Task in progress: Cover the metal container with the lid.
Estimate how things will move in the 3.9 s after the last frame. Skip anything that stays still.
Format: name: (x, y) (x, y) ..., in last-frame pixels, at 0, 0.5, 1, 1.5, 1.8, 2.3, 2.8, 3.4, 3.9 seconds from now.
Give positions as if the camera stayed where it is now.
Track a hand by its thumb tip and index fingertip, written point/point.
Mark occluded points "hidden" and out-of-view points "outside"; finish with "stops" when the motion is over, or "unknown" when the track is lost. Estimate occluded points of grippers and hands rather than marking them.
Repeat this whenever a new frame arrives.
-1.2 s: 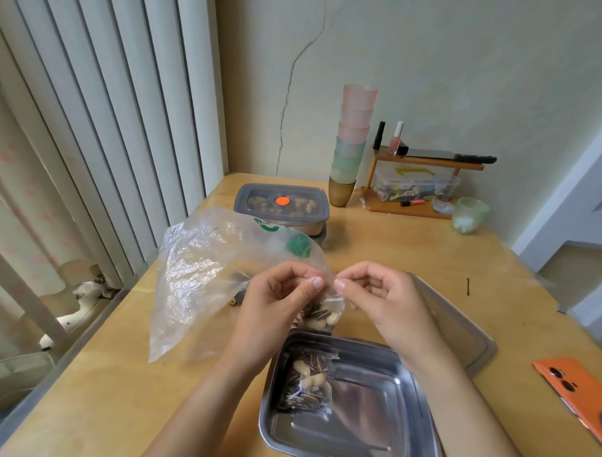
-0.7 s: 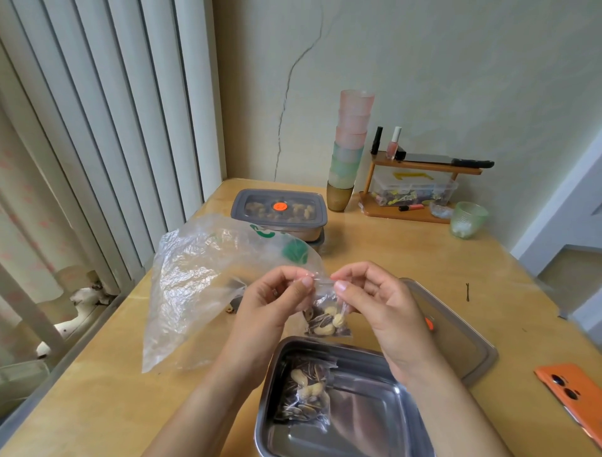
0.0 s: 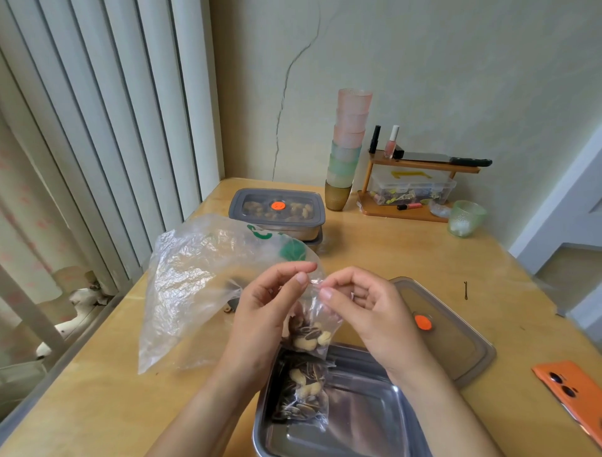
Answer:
small zip bag of nuts and seeds: (311, 323) (311, 324) (318, 306) (324, 311) (322, 319) (317, 323) (313, 323) (313, 327) (319, 314)
left hand: (306, 277)/(313, 269) (313, 288)/(304, 264) (304, 275)/(314, 287) (321, 293)/(330, 284) (325, 294)/(326, 297) (322, 290)/(322, 295) (317, 287)/(316, 296) (317, 291)/(315, 302) (316, 287)/(316, 293)
right hand: (321, 290)/(321, 291) (314, 297)/(319, 295) (342, 281)/(330, 279) (344, 279)/(332, 285) (342, 281)/(340, 291) (330, 284)/(327, 291) (330, 286)/(329, 291) (327, 291)/(325, 297) (331, 285)/(328, 289)

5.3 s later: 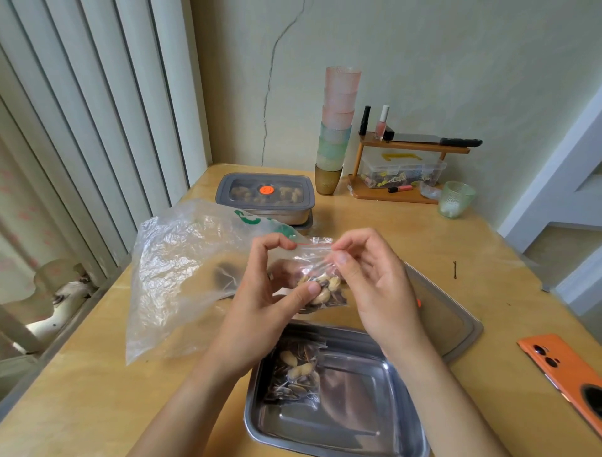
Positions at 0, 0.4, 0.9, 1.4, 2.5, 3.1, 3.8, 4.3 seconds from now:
small zip bag of nuts and seeds: (320, 280) (315, 272) (326, 288) (341, 374) (342, 376) hidden hidden hidden
rectangular metal container: (334, 392) (334, 392) (334, 392) (334, 392) (331, 367) (322, 390) (324, 398) (324, 407)
gray lid with orange valve: (435, 311) (435, 311) (435, 311) (435, 311) (429, 273) (334, 392) (326, 383) (330, 383)
left hand: (317, 288)/(295, 251) (313, 293)/(306, 249) (320, 304)/(320, 280) (329, 386)/(316, 351) (285, 306)/(302, 318) (275, 335)/(289, 303) (316, 335)/(290, 318) (310, 331)/(281, 320)
right hand: (337, 255)/(337, 250) (314, 303)/(314, 254) (322, 304)/(324, 281) (336, 372)/(339, 352) (411, 319)/(438, 254) outside/(320, 334) (322, 351)/(332, 312) (328, 349)/(364, 305)

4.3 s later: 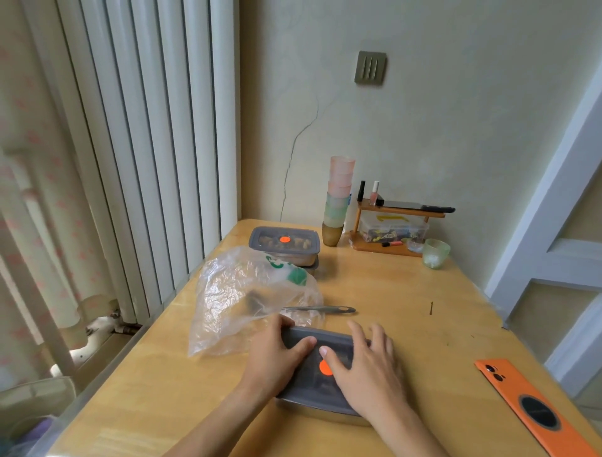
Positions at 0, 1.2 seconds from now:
rectangular metal container: (322, 407) (283, 243)
gray lid with orange valve: (325, 369) (284, 221)
left hand: (312, 334)/(292, 327) (263, 221)/(258, 232)
right hand: (324, 346)/(351, 321) (294, 227)/(309, 218)

